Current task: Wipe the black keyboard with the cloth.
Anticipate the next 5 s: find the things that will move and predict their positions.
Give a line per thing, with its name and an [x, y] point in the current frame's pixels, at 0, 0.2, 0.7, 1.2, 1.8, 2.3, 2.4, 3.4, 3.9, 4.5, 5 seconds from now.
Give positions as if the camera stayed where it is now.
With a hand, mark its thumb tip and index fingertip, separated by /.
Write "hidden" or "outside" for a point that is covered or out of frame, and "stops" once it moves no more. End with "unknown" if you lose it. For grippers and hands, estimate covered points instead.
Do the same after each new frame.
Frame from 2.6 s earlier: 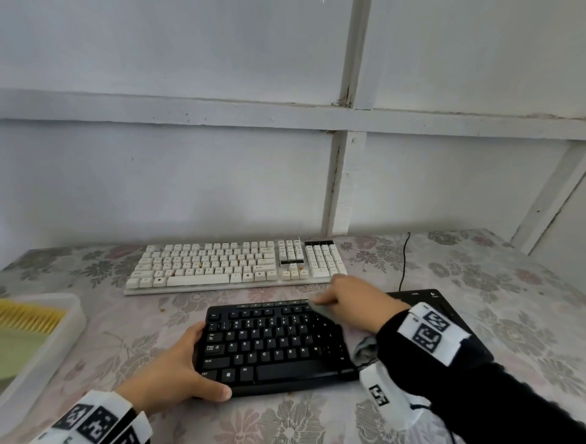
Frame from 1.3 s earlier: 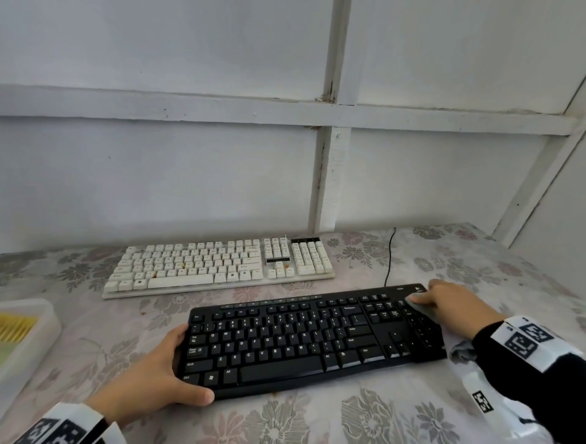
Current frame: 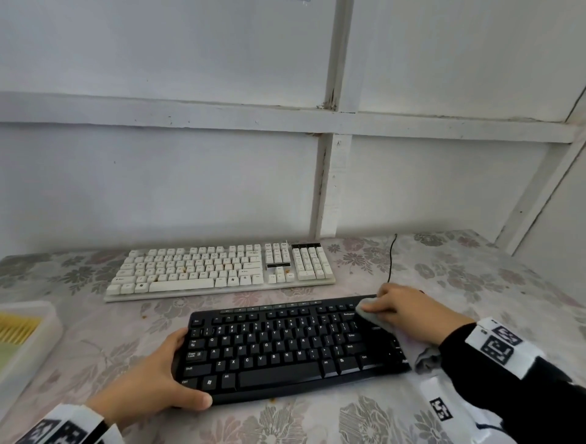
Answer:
grey cloth: [408, 342] [417, 345] [395, 342] [225, 391] [329, 361] [237, 383] [263, 375] [312, 369] [347, 366] [305, 370] [393, 357]
left hand: [206, 421]/[204, 329] [209, 418]/[203, 326] [216, 410]/[204, 326] [208, 399]/[200, 325] [211, 402]/[202, 326] [208, 404]/[200, 325] [209, 404]/[201, 327] [211, 401]/[202, 327] [211, 402]/[201, 326] [211, 413]/[202, 326] [206, 416]/[202, 327]
right hand: [360, 312]/[361, 315] [371, 310]/[373, 320] [354, 301]/[343, 297] [196, 343]/[194, 343] [293, 324]/[308, 334] [205, 338]/[220, 349] [233, 334]/[248, 343] [282, 327]/[296, 336] [314, 324]/[317, 327] [269, 327]/[274, 333] [362, 320]/[375, 334]

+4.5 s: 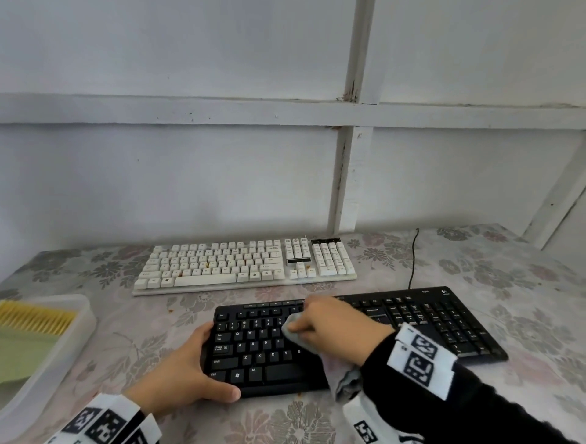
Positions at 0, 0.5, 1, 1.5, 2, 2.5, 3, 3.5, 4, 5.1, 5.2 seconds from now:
grey cloth: [331, 365] [421, 354] [360, 366] [469, 352] [471, 356] [465, 352] [498, 351] [272, 386] [289, 388] [307, 372] [272, 375]
right hand: [294, 322]/[298, 328] [388, 316]/[401, 330] [323, 327]/[324, 332] [438, 319]/[455, 326] [435, 322]/[431, 325] [420, 318]/[411, 320] [477, 319]/[488, 318] [229, 346]/[237, 346] [260, 340]/[274, 350] [269, 332]/[287, 342] [237, 338]/[246, 342]

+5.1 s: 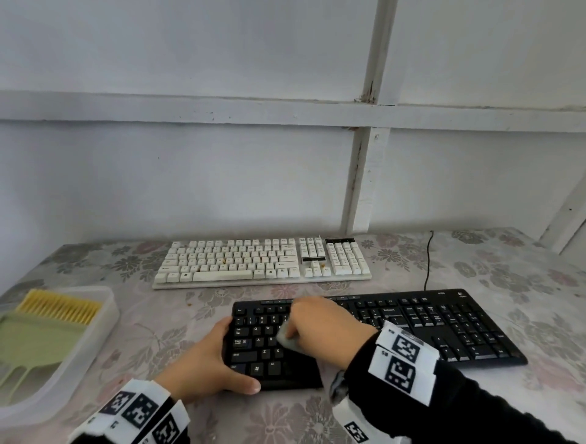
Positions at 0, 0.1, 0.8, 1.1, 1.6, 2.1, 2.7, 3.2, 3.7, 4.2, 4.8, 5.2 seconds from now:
grey cloth: [325, 368] [291, 370] [373, 369] [349, 377] [404, 367] [428, 380] [487, 375] [499, 373] [522, 370] [393, 363] [331, 383] [294, 379]
left hand: [256, 391]/[245, 318] [257, 395]/[246, 318] [258, 388]/[247, 316] [259, 387]/[245, 317] [259, 397]/[248, 318] [262, 400]/[249, 319] [256, 408]/[251, 315] [258, 410]/[250, 317] [259, 411]/[251, 316] [262, 406]/[250, 318] [256, 386]/[246, 318] [255, 388]/[246, 317]
right hand: [287, 328]/[306, 338] [257, 332]/[265, 337] [341, 331]/[358, 334] [319, 333]/[320, 337] [378, 324]/[387, 336] [398, 336]/[405, 344] [443, 327]/[445, 333] [458, 327]/[465, 338] [483, 325]/[485, 330] [347, 313]/[353, 325] [302, 343]/[319, 345] [269, 348]/[294, 356]

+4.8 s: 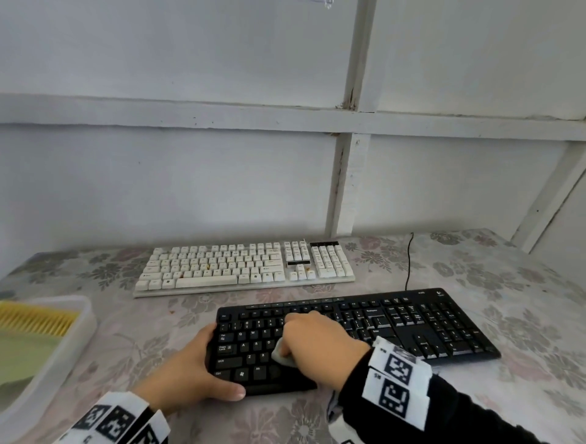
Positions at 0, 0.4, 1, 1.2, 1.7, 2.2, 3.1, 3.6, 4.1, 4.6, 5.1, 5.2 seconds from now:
grey cloth: [316, 385] [279, 382] [334, 381] [371, 373] [398, 380] [440, 369] [467, 375] [489, 376] [506, 373] [503, 359] [235, 382] [236, 384]
left hand: [241, 392]/[231, 324] [241, 394]/[230, 323] [248, 407]/[236, 322] [244, 410]/[235, 323] [244, 417]/[235, 322] [242, 415]/[236, 321] [245, 411]/[233, 321] [243, 411]/[231, 323] [247, 410]/[233, 321] [246, 414]/[237, 322] [236, 398]/[232, 323] [232, 400]/[229, 323]
right hand: [287, 346]/[303, 347] [254, 353]/[279, 359] [311, 345]/[315, 349] [363, 343]/[351, 345] [383, 345]/[385, 352] [414, 333]/[414, 335] [435, 332]/[433, 340] [438, 341]/[433, 343] [461, 337]/[457, 340] [459, 318]/[452, 323] [240, 373]/[230, 373] [248, 375]/[236, 380]

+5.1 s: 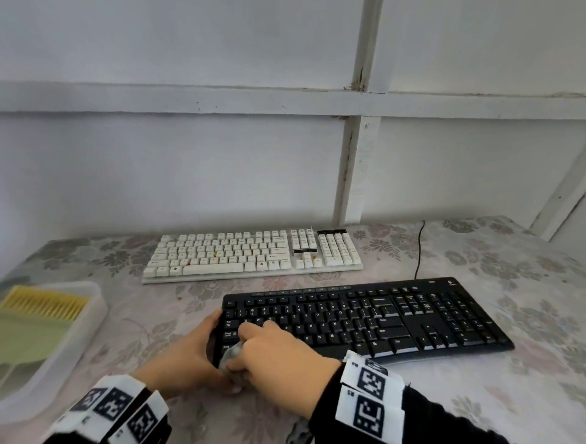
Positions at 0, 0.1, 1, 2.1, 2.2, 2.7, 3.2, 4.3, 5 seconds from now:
grey cloth: [240, 368] [241, 369] [230, 365] [418, 378] [423, 374] [439, 381] [475, 381] [502, 382] [475, 312]
left hand: [241, 383]/[237, 310] [237, 385]/[234, 310] [241, 376]/[231, 303] [242, 389]/[236, 309] [248, 395]/[238, 309] [243, 383]/[232, 308] [244, 385]/[235, 309] [238, 402]/[239, 310] [251, 389]/[238, 303]
right hand: [245, 359]/[235, 359] [252, 361]/[241, 365] [234, 355]/[221, 357] [378, 340]/[372, 341] [385, 335]/[377, 338] [402, 342]/[398, 346] [431, 344]/[428, 350] [457, 344]/[444, 345] [458, 289]/[459, 292]

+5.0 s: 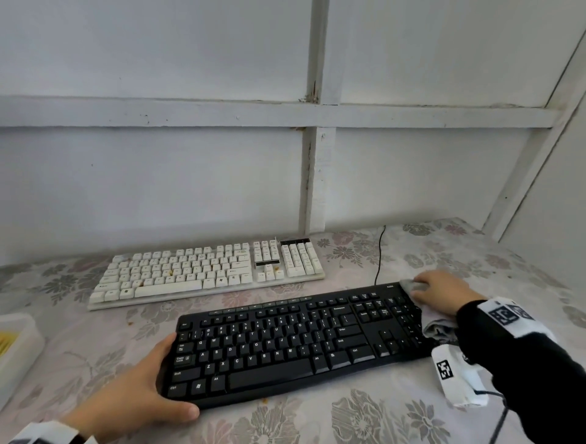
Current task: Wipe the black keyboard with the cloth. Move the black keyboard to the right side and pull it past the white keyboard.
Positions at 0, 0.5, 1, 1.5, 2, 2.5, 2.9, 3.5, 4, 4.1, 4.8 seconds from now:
grey cloth: [430, 313] [466, 355] [322, 413] [299, 424] [381, 399] [485, 370] [441, 349] [260, 373] [22, 373] outside outside
green brush with yellow bristles: [6, 342] [6, 342] [6, 342] [6, 342] [6, 342] [6, 342] [6, 342] [6, 342] [6, 342] outside outside
left hand: [200, 418]/[191, 325] [191, 437]/[192, 332] [187, 436]/[194, 333] [187, 429]/[189, 331] [184, 432]/[190, 334] [185, 432]/[192, 336] [196, 424]/[185, 339] [84, 400]/[90, 367] outside outside outside
right hand: [414, 292]/[416, 295] [448, 323]/[459, 335] [281, 380]/[252, 362] [272, 372]/[262, 361] [371, 360]/[353, 346] [467, 333]/[469, 328] [418, 325]/[387, 323] [214, 362]/[194, 337] [13, 337]/outside outside outside

